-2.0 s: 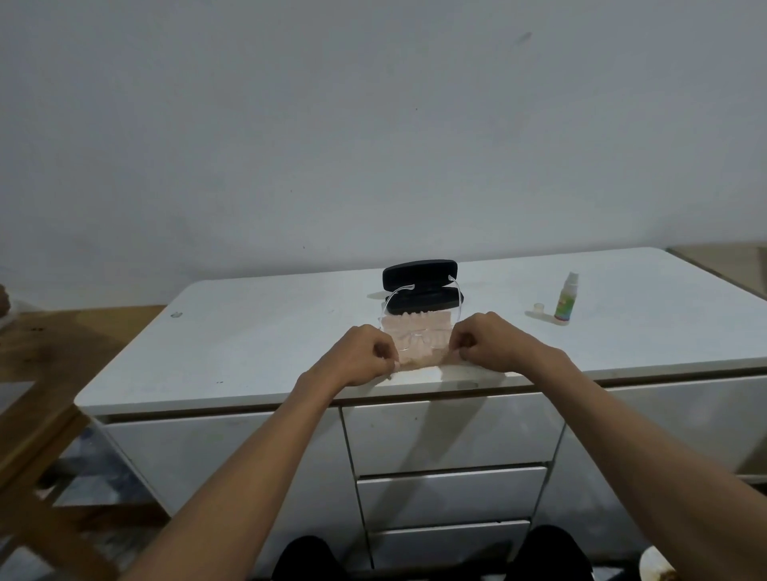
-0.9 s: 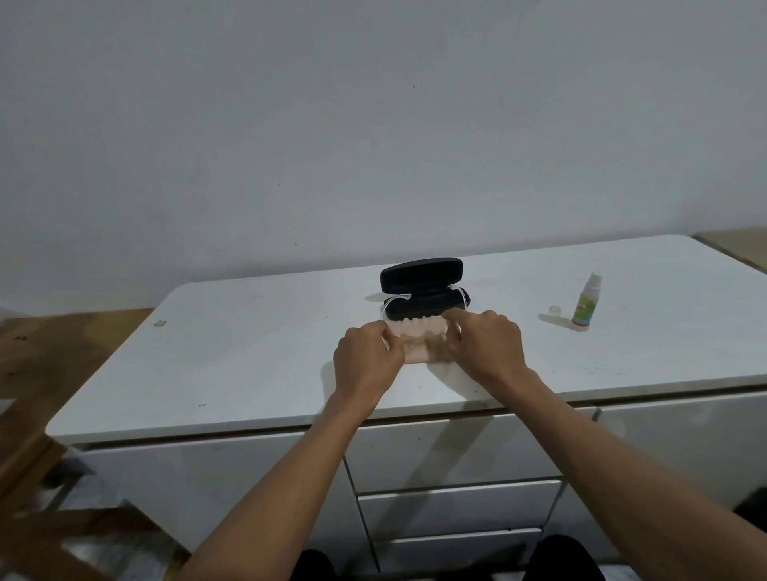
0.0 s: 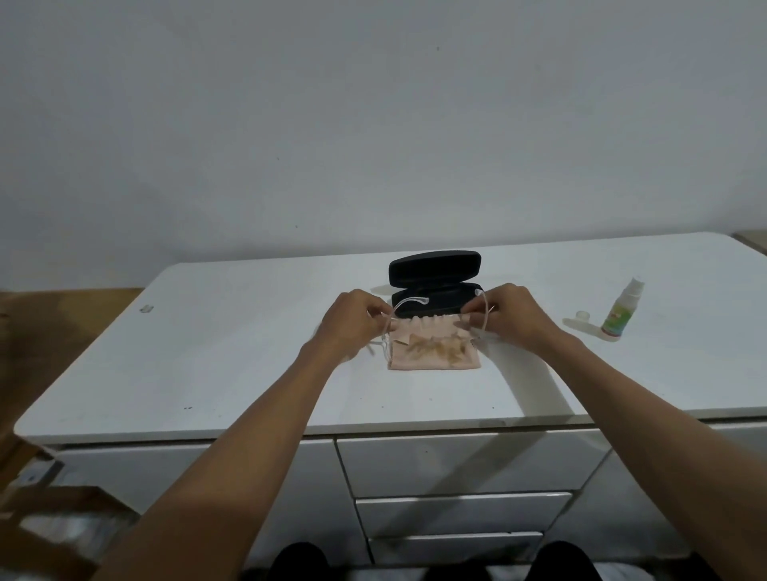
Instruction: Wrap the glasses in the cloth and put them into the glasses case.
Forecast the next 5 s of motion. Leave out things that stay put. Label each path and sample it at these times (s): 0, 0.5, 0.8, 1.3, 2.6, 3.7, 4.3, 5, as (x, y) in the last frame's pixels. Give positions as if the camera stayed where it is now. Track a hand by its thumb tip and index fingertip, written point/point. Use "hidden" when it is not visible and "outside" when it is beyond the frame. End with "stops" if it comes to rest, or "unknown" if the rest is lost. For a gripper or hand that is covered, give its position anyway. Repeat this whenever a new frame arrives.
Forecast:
peach cleaning cloth: (431, 343) (431, 341) (432, 338) (433, 353) (431, 357) (429, 354) (430, 349) (433, 289)
clear-framed glasses: (435, 340) (435, 340) (435, 340) (435, 341) (426, 345) (430, 347) (430, 341) (434, 282)
left hand: (392, 322)/(393, 317) (386, 326)/(389, 324) (378, 324)/(396, 315) (365, 335)/(391, 338) (377, 335)/(389, 326) (406, 367)/(409, 332) (404, 355)/(409, 323) (411, 297)/(414, 267)
right hand: (459, 321)/(463, 318) (467, 320)/(468, 323) (486, 323)/(463, 320) (502, 332)/(474, 336) (464, 333)/(451, 327) (456, 372)/(447, 335) (451, 366)/(448, 328) (457, 300)/(451, 271)

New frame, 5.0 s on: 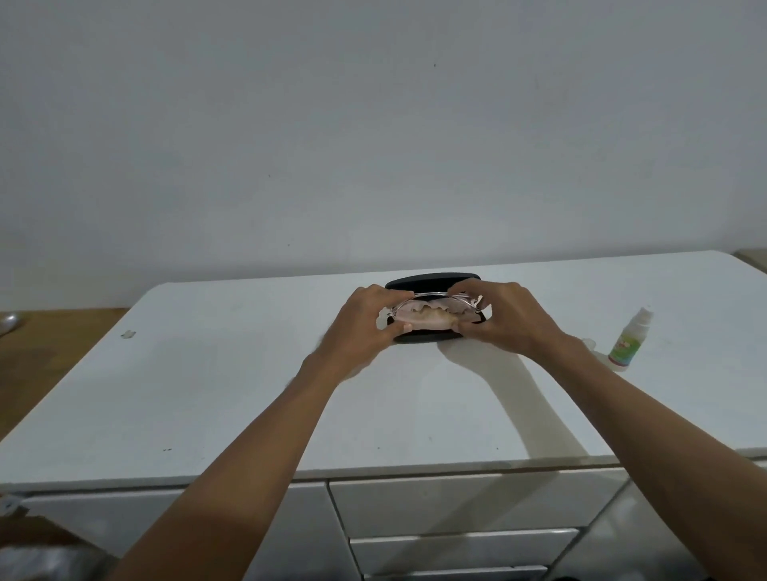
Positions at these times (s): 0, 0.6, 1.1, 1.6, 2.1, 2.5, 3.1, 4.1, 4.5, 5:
black glasses case: (433, 305) (433, 305) (433, 305) (433, 305) (433, 305) (433, 305) (433, 311) (435, 317) stops
left hand: (408, 325)/(412, 292) (411, 328)/(413, 302) (412, 328)/(415, 307) (394, 325)/(405, 311) (399, 326)/(404, 315) (390, 319)/(395, 309) (402, 281)/(400, 290) (399, 323)/(395, 303) (416, 342)/(403, 310) (408, 338)/(400, 302)
right hand: (458, 327)/(451, 297) (457, 331)/(450, 303) (459, 323)/(452, 311) (459, 314)/(452, 308) (476, 322)/(458, 310) (481, 303)/(478, 297) (472, 279)/(473, 289) (475, 320)/(470, 307) (453, 339)/(469, 321) (451, 330)/(467, 311)

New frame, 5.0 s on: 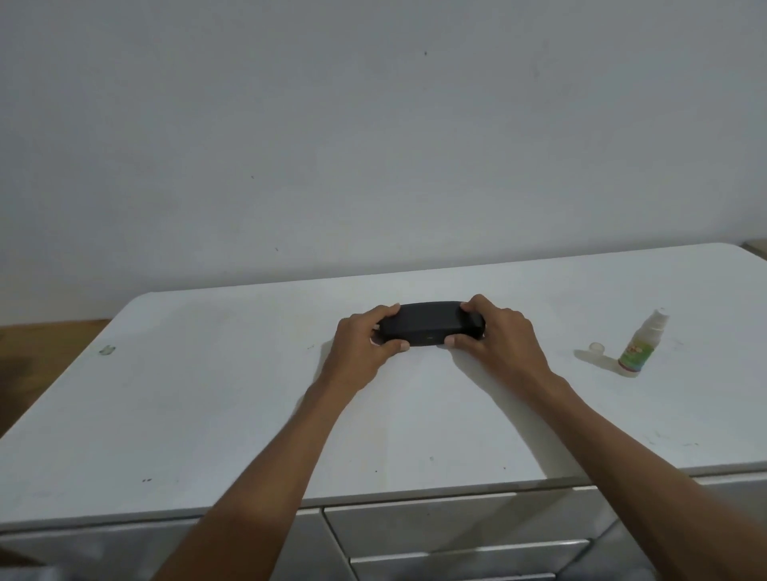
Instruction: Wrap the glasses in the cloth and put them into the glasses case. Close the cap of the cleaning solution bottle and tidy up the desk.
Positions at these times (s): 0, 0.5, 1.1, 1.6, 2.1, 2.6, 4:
black glasses case: (429, 323) (411, 273) stops
small spray bottle with green label: (642, 343) (642, 343) (642, 343) (642, 343) (644, 342) (636, 341) (539, 271)
small clear bottle cap: (596, 350) (596, 350) (596, 350) (596, 350) (599, 352) (652, 286) (547, 245)
left hand: (405, 346)/(395, 308) (394, 293)/(381, 262) (402, 288)/(385, 252) (564, 317)/(562, 290) (590, 361)/(609, 353) (657, 296)/(654, 273) (447, 309)/(411, 297)
right hand: (450, 337)/(467, 316) (427, 281)/(440, 264) (435, 279)/(441, 262) (619, 238)/(625, 221) (632, 349)/(655, 328) (634, 346)/(644, 331) (532, 278)/(535, 272)

